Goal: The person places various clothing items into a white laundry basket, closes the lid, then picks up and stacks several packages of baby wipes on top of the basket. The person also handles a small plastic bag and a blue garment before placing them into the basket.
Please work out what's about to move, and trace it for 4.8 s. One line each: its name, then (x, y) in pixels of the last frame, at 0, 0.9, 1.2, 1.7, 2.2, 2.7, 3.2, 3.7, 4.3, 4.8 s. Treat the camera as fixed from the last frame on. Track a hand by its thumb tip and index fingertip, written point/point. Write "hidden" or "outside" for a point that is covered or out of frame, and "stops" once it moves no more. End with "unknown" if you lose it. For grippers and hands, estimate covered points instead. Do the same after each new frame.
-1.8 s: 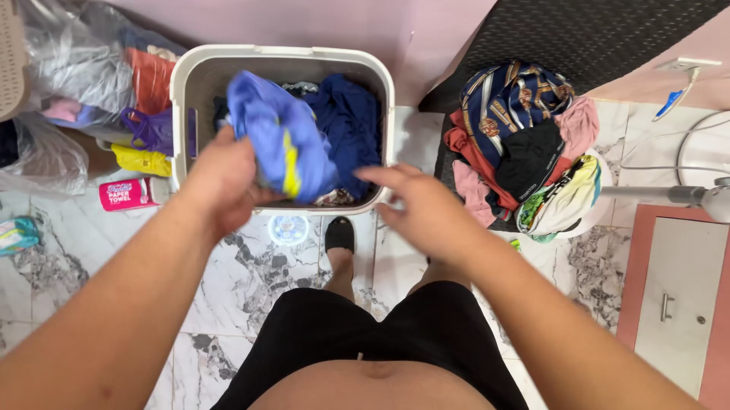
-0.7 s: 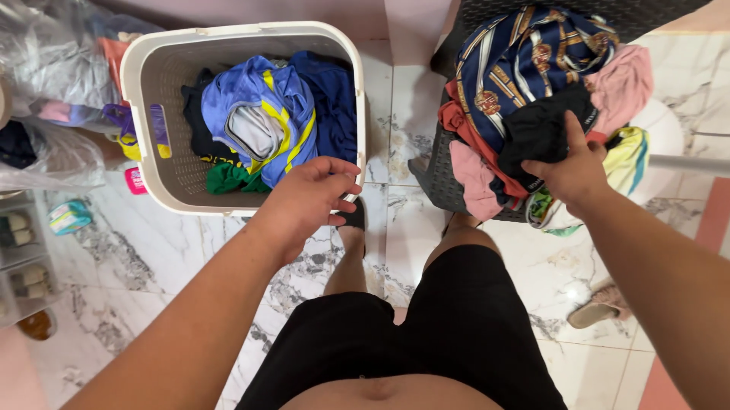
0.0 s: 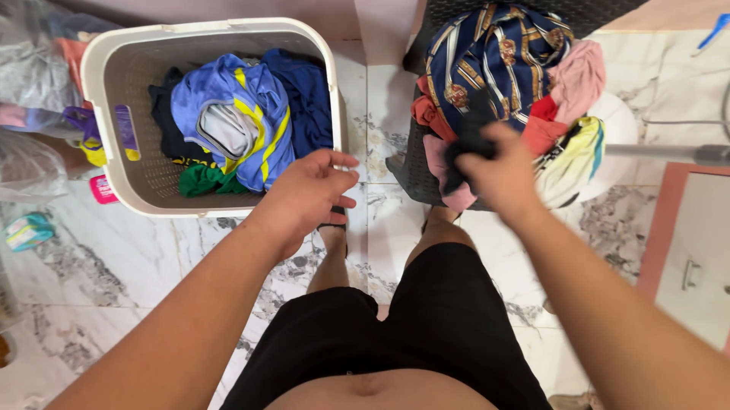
small black underwear: (470, 154) (162, 160) (218, 173) (218, 173) (218, 173) (218, 173) (218, 173) (218, 173) (218, 173) hidden
green, yellow and white printed garment: (570, 163) (570, 163) (570, 163) (567, 154) (527, 158) (302, 184) (321, 169) stops
navy garment with gold and white stripes: (496, 63) (496, 63) (496, 63) (496, 63) (496, 63) (496, 63) (496, 63) (460, 97) (408, 113) (257, 243)
left hand: (358, 174)/(360, 165) (224, 195)/(239, 185) (310, 207)/(320, 198) (349, 192)/(357, 185) (359, 187)/(367, 181) (316, 194)/(333, 185) (255, 181)/(271, 176) (274, 178)/(288, 176) (301, 162)/(308, 163) (248, 209)/(276, 178)
right hand: (463, 162)/(471, 145) (506, 215)/(518, 192) (537, 207)/(578, 176) (526, 174)/(533, 159) (544, 166)/(551, 159) (373, 273)/(357, 257) (475, 167)/(506, 129) (461, 140)/(504, 82) (421, 151)/(416, 151) (347, 244)/(348, 217)

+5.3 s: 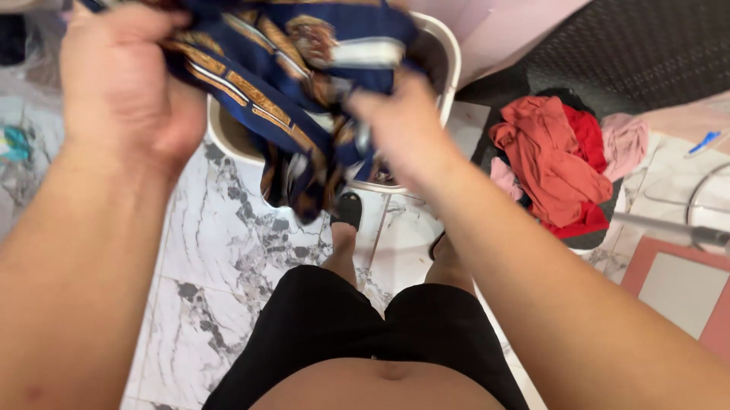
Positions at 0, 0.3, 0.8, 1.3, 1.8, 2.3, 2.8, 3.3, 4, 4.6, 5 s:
navy garment with gold and white stripes: (291, 85) (328, 91) (443, 103) stops
coral garment: (550, 157) (550, 157) (550, 157) (531, 132) (515, 147) (432, 154) (351, 101) (391, 85) stops
red garment: (585, 148) (585, 148) (585, 148) (585, 148) (585, 148) (585, 148) (585, 148) (585, 148) (555, 151) (546, 172) (413, 127)
left hand: (197, 1)/outside (277, 136)/(269, 97) (340, 167)/(341, 163) (373, 189)/(363, 184) (380, 184)/(370, 177) (422, 178)/(420, 134) (355, 163)/(351, 110) (433, 195)/(435, 184) (453, 184)/(453, 174) (484, 138)/(495, 136) (376, 75)/(399, 69)
right hand: (352, 104)/(351, 82) (374, 120)/(397, 51) (506, 221)/(516, 197) (505, 180)/(551, 121) (510, 183)/(516, 157) (442, 175)/(441, 120) (485, 200)/(482, 181) (519, 201)/(550, 171) (523, 185)/(526, 174) (538, 260)/(514, 243) (458, 186)/(440, 165)

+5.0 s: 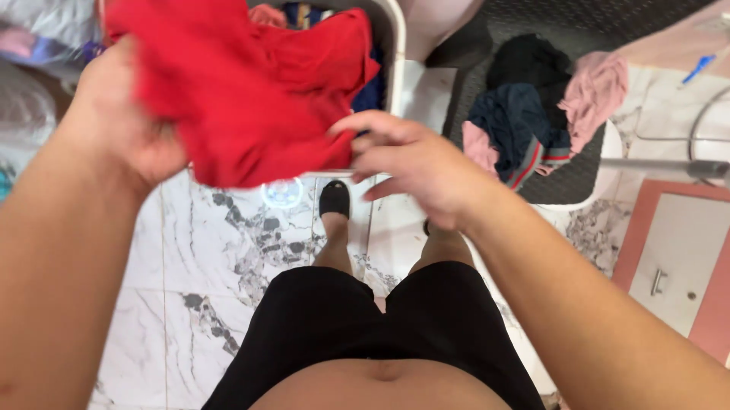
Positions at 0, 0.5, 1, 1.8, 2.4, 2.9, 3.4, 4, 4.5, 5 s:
red garment: (251, 91) (322, 118) stops
light pink garment: (594, 93) (594, 93) (594, 93) (565, 78) (504, 82) (277, 64) (374, 53) stops
dark blue boxers with red and grey waistband: (516, 128) (516, 128) (516, 128) (516, 128) (516, 128) (516, 128) (516, 128) (452, 142) (398, 105) (287, 56)
left hand: (176, 18)/(223, 3) (328, 129)/(332, 135) (390, 136)/(391, 139) (406, 132)/(407, 135) (425, 72)/(436, 59) (277, 71)/(287, 85) (293, 128)/(295, 130) (312, 126)/(312, 126) (373, 150)/(381, 95) (295, 101)/(288, 86)
right hand: (361, 163)/(339, 137) (499, 164)/(498, 142) (537, 151)/(561, 130) (548, 120)/(539, 95) (491, 143)/(485, 88) (416, 188)/(404, 168) (467, 192)/(463, 182) (463, 170)/(461, 170) (432, 133)/(394, 124) (502, 123)/(510, 104)

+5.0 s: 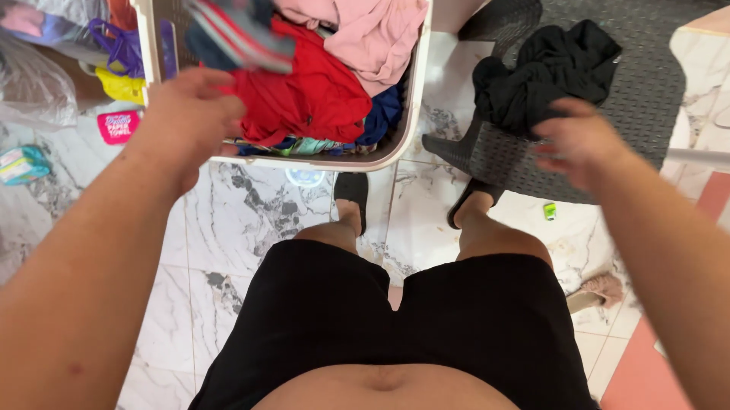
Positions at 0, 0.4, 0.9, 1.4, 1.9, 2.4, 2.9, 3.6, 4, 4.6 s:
dark blue boxers with red and grey waistband: (237, 34) (268, 24) stops
large black garment: (545, 77) (545, 77) (534, 64) (398, 82) (401, 75) (395, 60) (312, 90) stops
left hand: (239, 109)/(232, 84) (322, 148)/(323, 141) (327, 133)/(319, 118) (334, 153)/(313, 92) (324, 165)/(331, 122) (329, 141)/(332, 132) (236, 218)/(241, 189) unknown
right hand: (539, 129)/(551, 101) (522, 105)/(576, 32) (528, 98)/(540, 71) (437, 98)/(450, 36) (364, 140)/(341, 92) (360, 131)/(354, 87) (389, 209)/(375, 139) unknown

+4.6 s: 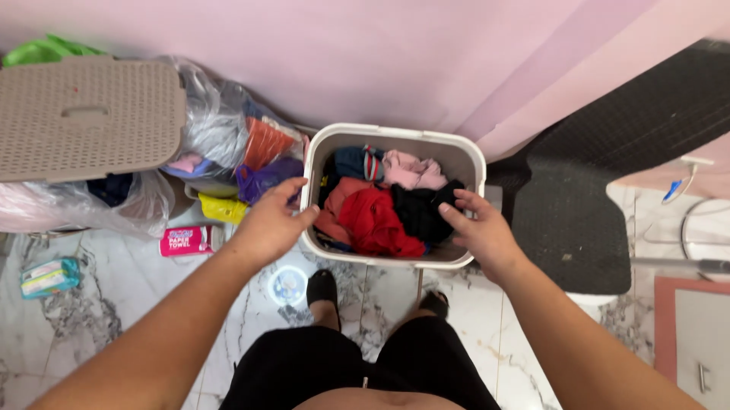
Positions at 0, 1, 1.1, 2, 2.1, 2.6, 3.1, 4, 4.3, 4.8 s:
white laundry basket: (392, 196) (397, 160) (399, 162) (410, 167) (411, 167) (416, 156) (420, 151) (398, 141) stops
left hand: (317, 210)/(308, 181) (328, 196)/(311, 186) (328, 195)/(309, 184) (334, 192)/(333, 183) (333, 191)/(335, 179) (341, 170)/(342, 163) (354, 155)/(348, 145) (354, 208)/(344, 200) (317, 213)/(320, 210) (196, 232)/(203, 226)
right hand: (445, 208)/(455, 192) (458, 196)/(459, 200) (463, 197)/(466, 198) (470, 204)/(470, 199) (470, 206)/(470, 196) (476, 190)/(476, 178) (478, 180)/(474, 166) (406, 199)/(401, 205) (385, 190)/(380, 197) (309, 189)/(311, 193)

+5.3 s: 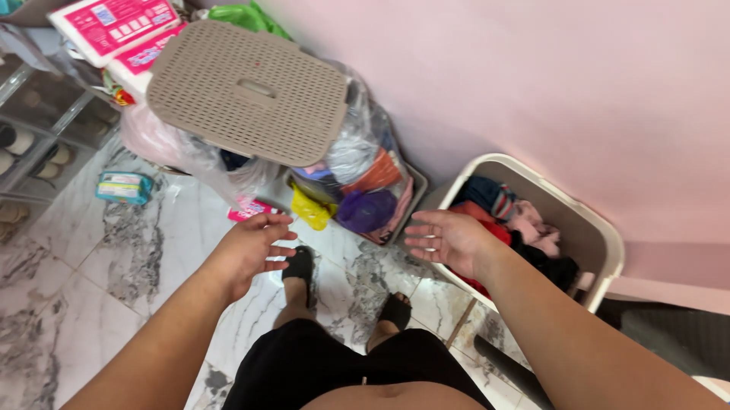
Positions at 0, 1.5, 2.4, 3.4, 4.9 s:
beige perforated basket lid: (251, 91) (291, 87) (519, 210) (566, 235) (554, 234)
left hand: (284, 227)/(289, 225) (227, 147)/(233, 145) (419, 203)/(411, 199) (473, 237)/(463, 234) (473, 245)/(452, 219)
right hand: (424, 213)/(414, 218) (357, 122)/(359, 115) (589, 296)/(583, 286) (646, 312)/(639, 307) (596, 293)/(608, 281)

